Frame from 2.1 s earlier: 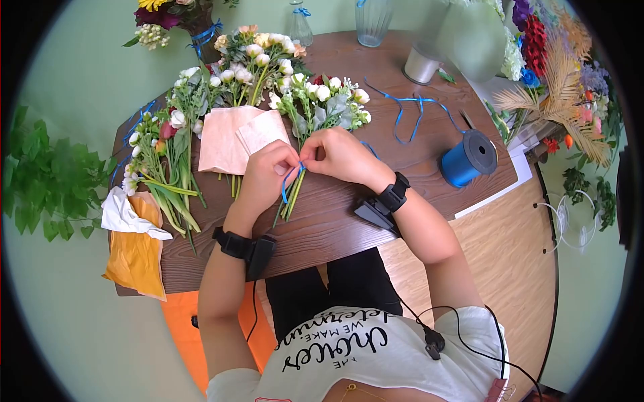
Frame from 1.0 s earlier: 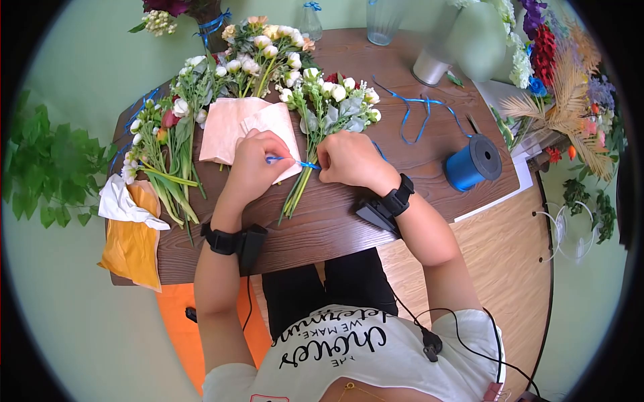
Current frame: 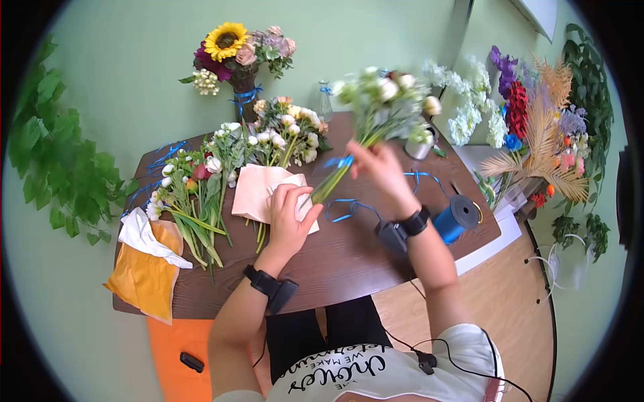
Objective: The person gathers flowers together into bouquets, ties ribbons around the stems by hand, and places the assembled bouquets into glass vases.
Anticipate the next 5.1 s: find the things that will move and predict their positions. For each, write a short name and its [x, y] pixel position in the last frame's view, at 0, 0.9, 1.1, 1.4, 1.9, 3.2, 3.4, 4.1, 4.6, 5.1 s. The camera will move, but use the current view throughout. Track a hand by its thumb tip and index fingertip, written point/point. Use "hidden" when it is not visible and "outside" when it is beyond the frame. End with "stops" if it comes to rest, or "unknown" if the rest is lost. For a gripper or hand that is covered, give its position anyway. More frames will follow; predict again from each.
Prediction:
small white and red flower bouquet: [380, 113] [288, 74] [278, 86] [298, 89] [394, 20] [346, 34] [354, 33] [355, 34] [348, 33] [339, 40]
short blue ribbon tie: [345, 162] [293, 128] [281, 156] [298, 160] [354, 47] [330, 62] [336, 60] [338, 62] [334, 65] [332, 68]
left hand: [319, 207]/[311, 193] [275, 187]/[261, 163] [291, 192]/[298, 176] [301, 194]/[297, 194] [300, 198]/[297, 188] [303, 200]/[304, 197] stops
right hand: [352, 142]/[351, 156] [288, 110]/[296, 123] [274, 142]/[280, 154] [289, 182]/[286, 179] [339, 52]/[342, 53] [323, 67]/[332, 65] [328, 64]/[335, 67] [329, 68]/[333, 71] [325, 76]/[333, 66] [320, 72]/[329, 67]

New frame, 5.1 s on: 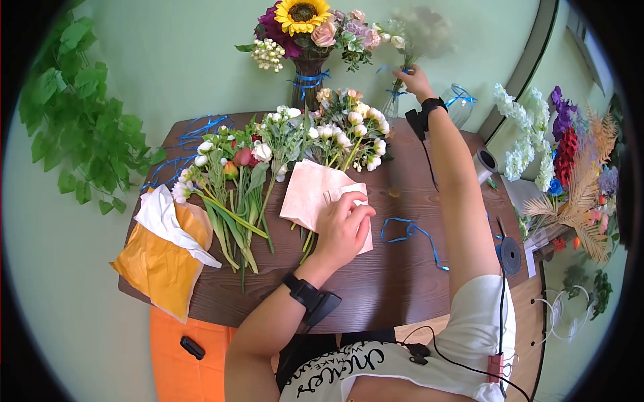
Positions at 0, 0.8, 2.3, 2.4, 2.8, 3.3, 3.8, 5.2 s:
small white and red flower bouquet: [418, 42] [409, 57] [412, 63] stops
short blue ribbon tie: [406, 71] [398, 92] stops
large white and peach flower bouquet: hidden hidden hidden hidden hidden [215, 186] [467, 195] [426, 188]
white ranunculus spray: [287, 134] [287, 134] [287, 134] [287, 134] [287, 134] [287, 134] [287, 134] [326, 135]
large pink paper sheet: [306, 192] [306, 192] [306, 192] [306, 192] [306, 192] [306, 192] [306, 192] [356, 222]
small pink paper sheet: [359, 213] [359, 213] [359, 213] [359, 213] [359, 213] [359, 213] [359, 213] [393, 242]
left hand: [367, 218]/[370, 216] [367, 217]/[370, 215] [343, 194]/[338, 189] [328, 195]/[318, 188] [248, 209]/[228, 212] [242, 202]/[231, 195] [337, 219]/[317, 224] [327, 235]/[326, 237]
right hand: [393, 72]/[401, 68] [394, 76]/[398, 80] [446, 199]/[440, 201] [437, 207]/[431, 209] [406, 210]/[404, 213] [395, 222]/[387, 225] [444, 210]/[430, 229] [396, 244]/[376, 255]

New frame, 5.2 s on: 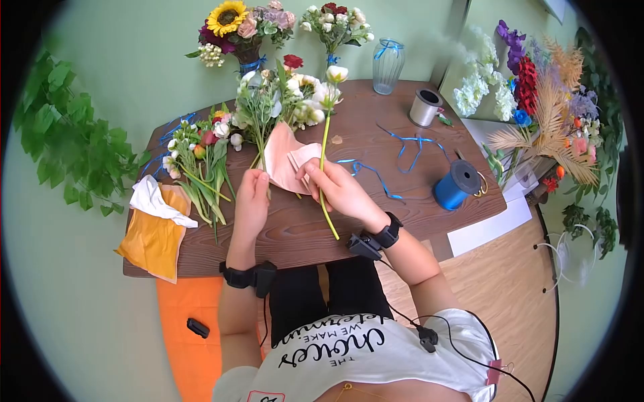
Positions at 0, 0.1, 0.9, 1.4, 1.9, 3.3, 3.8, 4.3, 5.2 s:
large white and peach flower bouquet: [328, 116] [329, 116] [300, 108] [424, 91] [425, 106] [387, 165] [417, 121] [396, 124] [392, 150]
white ranunculus spray: [259, 103] [261, 110] [274, 109] hidden hidden hidden hidden hidden hidden
red rose stem: [293, 63] [292, 61] [392, 206] [364, 147] [326, 80] [350, 100] [415, 77] [381, 81] [366, 85]
pale pink flower stem: hidden hidden hidden hidden hidden hidden [281, 103] [289, 100] [330, 122]
large pink paper sheet: [284, 159] [288, 160] [305, 176] stops
small pink paper sheet: [306, 163] [315, 164] [336, 180] stops
left hand: [264, 175]/[267, 179] [276, 178]/[280, 184] [315, 180]/[308, 179] [327, 198]/[329, 191] [301, 164]/[304, 159] [327, 181]/[327, 173] [278, 170]/[274, 165] [257, 152]/[252, 153] [317, 150]/[315, 147]
right hand: [311, 165]/[301, 180] [310, 166]/[299, 180] [311, 161]/[314, 161] [389, 140]/[375, 149] [379, 143]/[376, 167] [335, 194]/[329, 178] [361, 142]/[357, 157] [351, 149]/[350, 169] [332, 174]/[330, 160]

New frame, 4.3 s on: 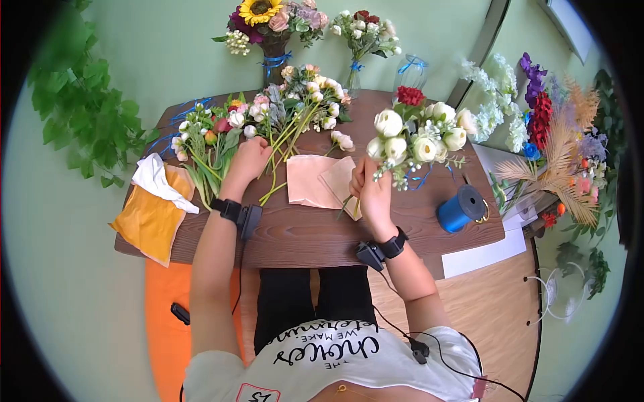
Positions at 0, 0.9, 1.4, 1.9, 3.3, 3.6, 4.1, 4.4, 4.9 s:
large white and peach flower bouquet: [415, 141] [406, 166] [416, 159] [422, 156] [416, 91] [382, 83] [310, 91] [431, 92] [406, 88]
red rose stem: [409, 96] [394, 98] [429, 100] [429, 105] [414, 57] hidden hidden hidden [422, 52]
pale pink flower stem: [310, 100] [353, 129] [396, 109] [398, 107] [383, 48] [345, 51] [396, 48] [426, 49] [372, 42]
peach and yellow rose bunch: [300, 82] [300, 82] [300, 82] [300, 82] [275, 30] [271, 31] [265, 30] [276, 48] [270, 66]
pale pink flower stem: hidden hidden hidden hidden [263, 116] [251, 115] [362, 85] [438, 78] [389, 53]
left hand: [270, 147]/[265, 147] [336, 155]/[334, 151] [327, 141]/[323, 136] [285, 135]/[277, 136] [284, 121]/[290, 121] [266, 119]/[272, 116] [268, 118]/[276, 115] [260, 149]/[268, 151] [265, 155]/[274, 157]
right hand: [367, 159]/[363, 178] [345, 181]/[344, 166] [361, 172]/[357, 174] [372, 160]/[360, 174] [373, 113]/[357, 125] [348, 117]/[334, 131] [318, 123]/[309, 136] [389, 99]/[372, 106] [373, 115]/[359, 126]

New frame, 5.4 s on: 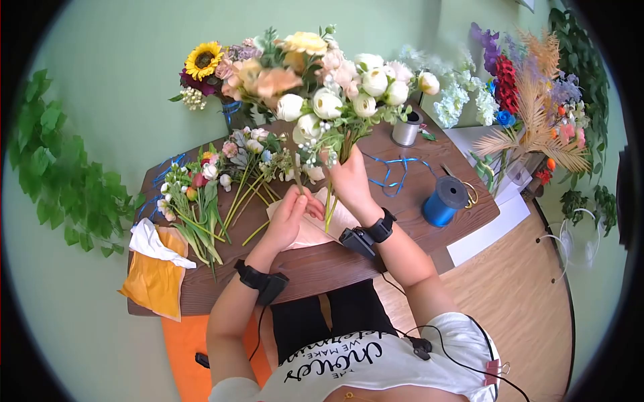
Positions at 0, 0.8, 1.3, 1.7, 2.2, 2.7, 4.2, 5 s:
large white and peach flower bouquet: [347, 106] [350, 162] [380, 122] [370, 123] [362, 126] [359, 149] [363, 130] [359, 160]
red rose stem: [360, 78] [368, 99] hidden hidden hidden hidden hidden hidden
peach and yellow rose bunch: [282, 75] [316, 148] [383, 108] [364, 107] [355, 110] [347, 132] [368, 116] [366, 151]
pale pink flower stem: hidden hidden [251, 142] [254, 141] [246, 115] [287, 141] [330, 99] [308, 96]
pale pink flower stem: hidden hidden hidden hidden [256, 141] [256, 141] [256, 142] [305, 135]
left hand: [304, 196]/[311, 200] [313, 221]/[313, 202] [265, 185]/[264, 182] [243, 200]/[240, 200] [234, 180]/[233, 179] [274, 191]/[278, 189] [238, 201]/[233, 202] [290, 200]/[291, 198]
right hand: [319, 150]/[324, 140] [318, 183]/[318, 189] [345, 136]/[338, 160] [333, 143]/[330, 166] [327, 147]/[322, 167] [310, 167]/[306, 179] [327, 150]/[317, 163] [311, 171]/[303, 178]

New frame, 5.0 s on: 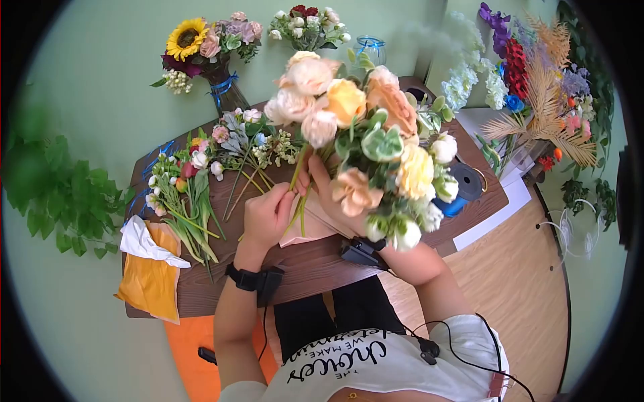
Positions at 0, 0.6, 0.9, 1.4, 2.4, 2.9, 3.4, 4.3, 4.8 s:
large white and peach flower bouquet: [367, 146] [356, 137] [365, 123] [368, 123] [374, 142] [349, 155] [359, 140] [376, 131] [370, 128]
peach and yellow rose bunch: [374, 136] [352, 120] [370, 105] [371, 104] [367, 118] [344, 151] [365, 122] [388, 114] [397, 119]
pale pink flower stem: [307, 72] [284, 75] [317, 66] [324, 61] [323, 58] [314, 68] hidden hidden hidden
pale pink flower stem: [304, 117] [292, 111] [316, 88] [318, 85] [309, 92] [291, 109] hidden hidden hidden
white berry sprig with leaves: [277, 149] [277, 149] [277, 149] [274, 143] [282, 167] [262, 132] [293, 113] [326, 104] [324, 108]
blue and white flower stem: [260, 140] [260, 140] [260, 140] [260, 140] [260, 140] [260, 140] [260, 140] [272, 138] [224, 108]
left hand: [288, 192]/[289, 189] [291, 193]/[289, 191] [250, 177]/[246, 178] [247, 176]/[248, 179] [282, 196]/[281, 186] [281, 196]/[283, 191] [295, 193]/[292, 187] [256, 181]/[254, 190] [261, 178]/[268, 178]
right hand: [312, 160]/[303, 168] [304, 165]/[299, 173] [317, 144]/[312, 162] [321, 141]/[311, 153] [317, 158]/[309, 167] [311, 180]/[302, 181] [313, 170]/[303, 165] [326, 142]/[314, 160] [317, 149]/[313, 160]

